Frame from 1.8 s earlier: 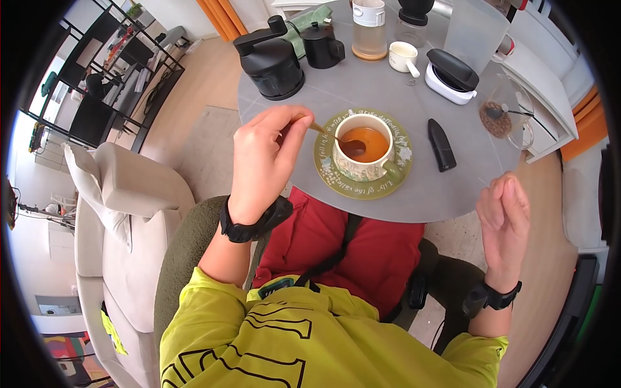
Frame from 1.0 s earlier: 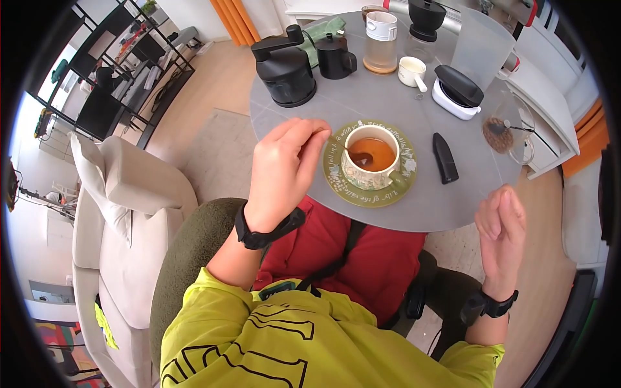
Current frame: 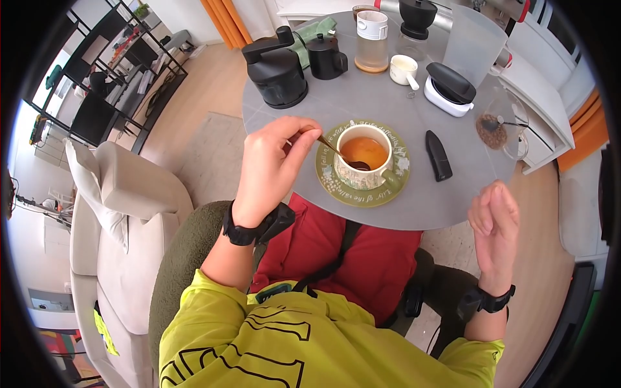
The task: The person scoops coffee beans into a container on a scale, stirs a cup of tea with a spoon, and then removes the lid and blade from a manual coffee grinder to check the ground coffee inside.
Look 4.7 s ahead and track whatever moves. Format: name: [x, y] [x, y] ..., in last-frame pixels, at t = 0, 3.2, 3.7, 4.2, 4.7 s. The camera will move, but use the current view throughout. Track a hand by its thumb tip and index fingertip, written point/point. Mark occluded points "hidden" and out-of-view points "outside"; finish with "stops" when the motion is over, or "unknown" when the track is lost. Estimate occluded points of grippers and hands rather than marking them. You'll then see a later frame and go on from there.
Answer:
gold spoon: [339, 153] [353, 139] [348, 155] [346, 132] [346, 154]
left hand: [314, 135]/[315, 129] [325, 125]/[330, 123] [318, 135]/[323, 132] [324, 121]/[328, 117] [318, 133]/[321, 131]

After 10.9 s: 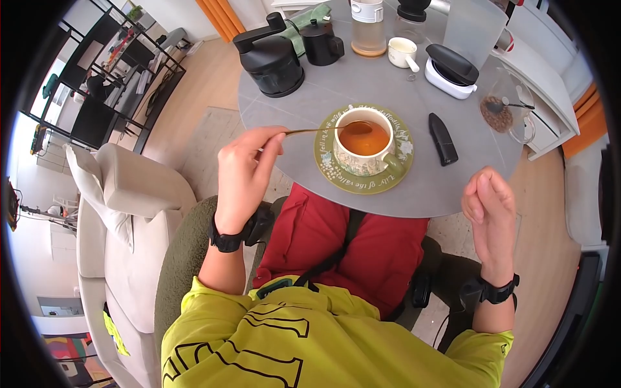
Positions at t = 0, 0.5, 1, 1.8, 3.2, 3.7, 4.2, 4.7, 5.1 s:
gold spoon: [325, 128] [323, 131] [328, 128] [321, 129] [296, 117] [289, 106] [290, 119] [296, 142] [302, 162]
floral teacup with green handle: [364, 142] [364, 142] [364, 142] [364, 142] [362, 143] [364, 141] [373, 138] [382, 158] [386, 181]
left hand: [280, 141]/[285, 135] [275, 137]/[279, 137] [277, 132]/[282, 132] [280, 134]/[284, 134] [246, 125]/[253, 130] [237, 116]/[247, 119] [239, 116]/[253, 115] [245, 132]/[258, 134] [251, 150]/[264, 153]

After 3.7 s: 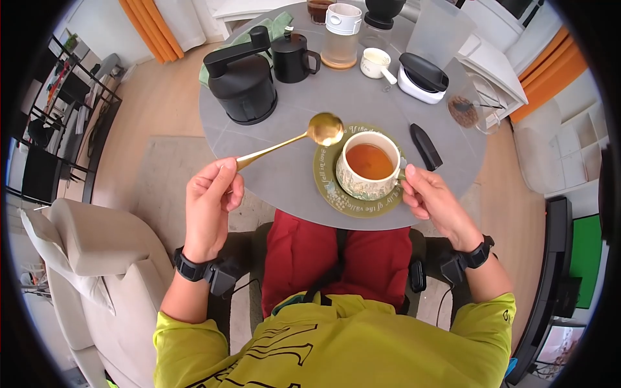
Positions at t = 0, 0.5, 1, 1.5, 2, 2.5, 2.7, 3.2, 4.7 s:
gold spoon: [291, 142] [286, 153] [293, 177] [305, 197] [312, 209] [320, 221] [319, 221] [317, 222] hidden
floral teacup with green handle: [369, 166] [387, 163] [400, 180] [405, 200] [409, 216] [417, 223] [427, 226] [437, 235] [400, 210]
left hand: [228, 161]/[241, 163] [228, 159]/[243, 155] [236, 176]/[250, 175] [250, 197]/[263, 196] unknown
right hand: [409, 164]/[413, 193] [441, 160]/[439, 192] [451, 181]/[448, 208] [455, 201]/[448, 228] [458, 219]/[447, 243] [468, 228]/[449, 249] [485, 236]/[458, 253] [495, 276]/[465, 257] [447, 212]/[436, 233]

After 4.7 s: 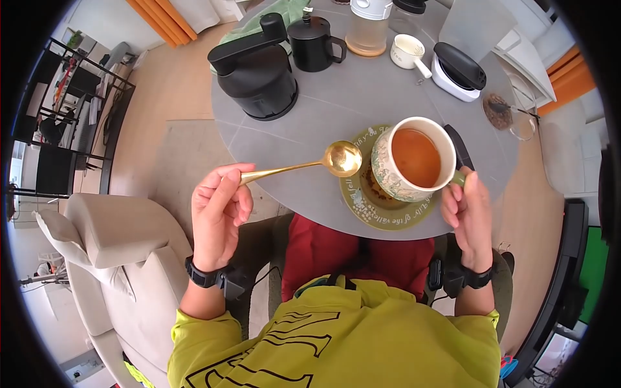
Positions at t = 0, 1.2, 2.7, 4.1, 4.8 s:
gold spoon: hidden [316, 171] [396, 180] [407, 176] [390, 173]
floral teacup with green handle: [413, 160] [396, 174] stops
right hand: [474, 168]/[461, 196] [442, 186]/[430, 202] [502, 218]/[495, 224] unknown

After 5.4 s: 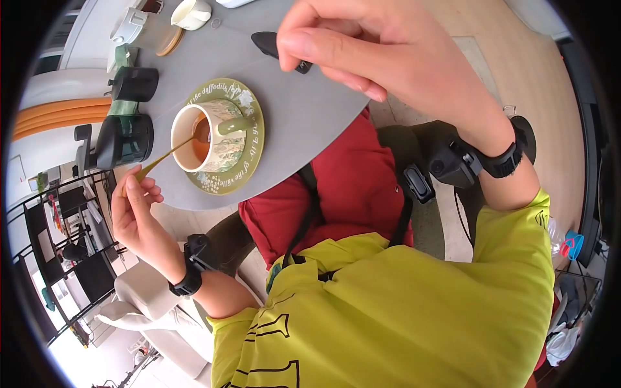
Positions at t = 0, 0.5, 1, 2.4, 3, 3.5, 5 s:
gold spoon: [175, 149] [174, 151] [169, 150] [165, 165] [156, 172] [153, 152] [159, 153]
left hand: [128, 180]/[136, 166] [133, 179]/[140, 164] [133, 174]/[137, 156] [136, 177]/[142, 167] [128, 183]/[132, 176] [131, 168]/[135, 158] [137, 172]/[140, 162]
right hand: [292, 38]/[290, 63] [301, 4]/[311, 57] [320, 13]/[308, 42] [306, 38]/[313, 59] stops

